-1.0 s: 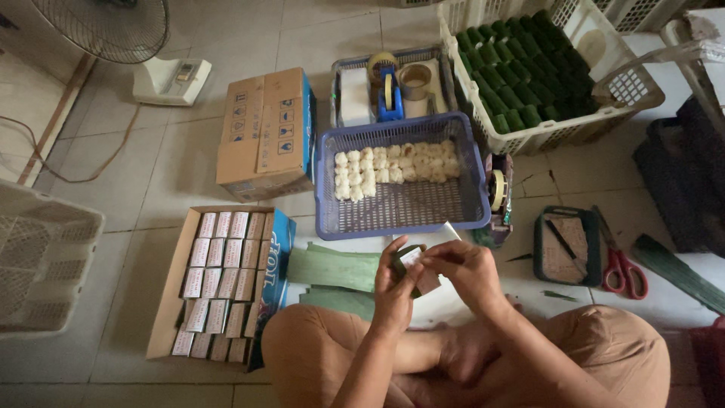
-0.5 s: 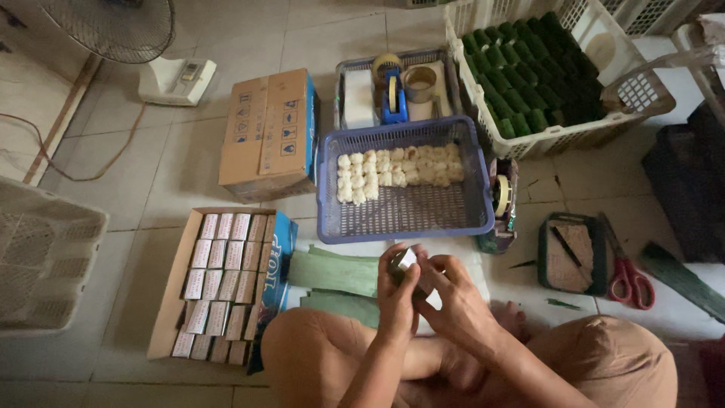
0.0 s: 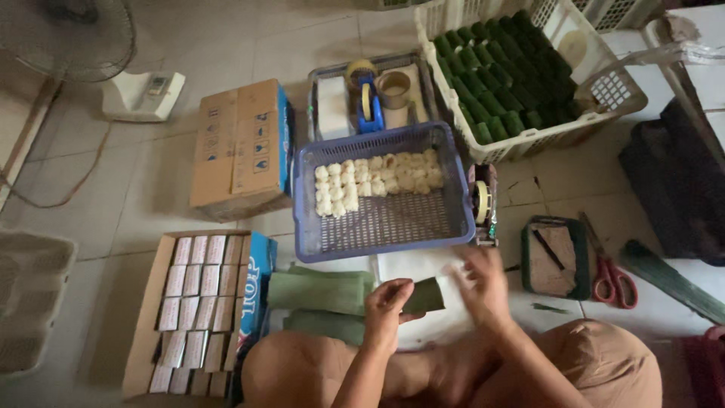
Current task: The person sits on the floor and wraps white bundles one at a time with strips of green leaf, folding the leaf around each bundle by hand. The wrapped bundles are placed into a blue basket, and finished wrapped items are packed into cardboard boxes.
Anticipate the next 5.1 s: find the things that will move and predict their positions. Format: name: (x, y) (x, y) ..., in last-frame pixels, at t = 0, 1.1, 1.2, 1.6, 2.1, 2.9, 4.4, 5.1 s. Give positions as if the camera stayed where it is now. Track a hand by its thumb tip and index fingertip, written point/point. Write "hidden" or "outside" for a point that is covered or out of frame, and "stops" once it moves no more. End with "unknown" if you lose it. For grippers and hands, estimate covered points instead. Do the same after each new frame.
green leaf packet with label: (420, 297) (408, 277) (412, 282) (405, 301) (272, 308) (163, 340) (157, 347) (157, 347)
thin clear plastic sheet: hidden hidden hidden hidden hidden hidden (420, 303) (338, 193)
left hand: (408, 286)/(410, 284) (408, 297)/(407, 298) (408, 301)/(408, 300) (393, 316)/(385, 311) (266, 333)/(251, 323) (201, 317)/(149, 336) (426, 309)/(427, 313) (348, 192)/(346, 189)
right hand: (450, 268)/(457, 246) (449, 267)/(441, 266) (427, 284)/(421, 284) (403, 310)/(398, 284) (351, 318)/(342, 271) (381, 321)/(381, 289) (431, 308)/(425, 309) (430, 292)/(423, 290)

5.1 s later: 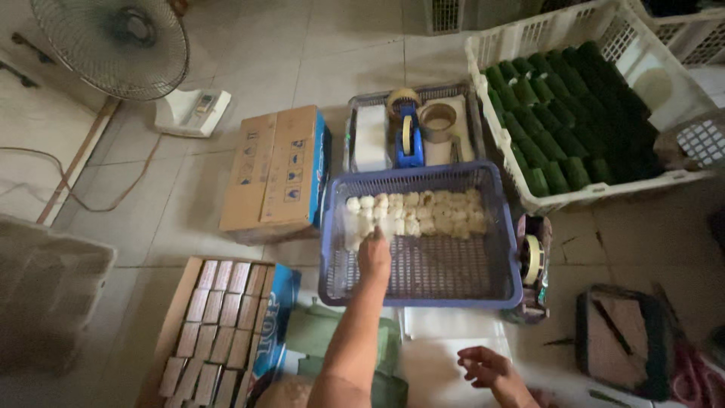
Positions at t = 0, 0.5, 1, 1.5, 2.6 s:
thin clear plastic sheet: (369, 231) (366, 228) (392, 246) (440, 330) (416, 345)
small white bundle: (382, 238) (383, 237) (399, 256) (440, 337) (413, 351)
left hand: (380, 232)/(378, 227) (389, 241)/(384, 227) (409, 246)/(408, 242) (423, 344)/(431, 321) (422, 369)/(419, 343)
right hand: (463, 358)/(455, 351) (450, 360)/(448, 355) (454, 360)/(449, 356) (446, 354)/(451, 325) (414, 382)/(424, 358)

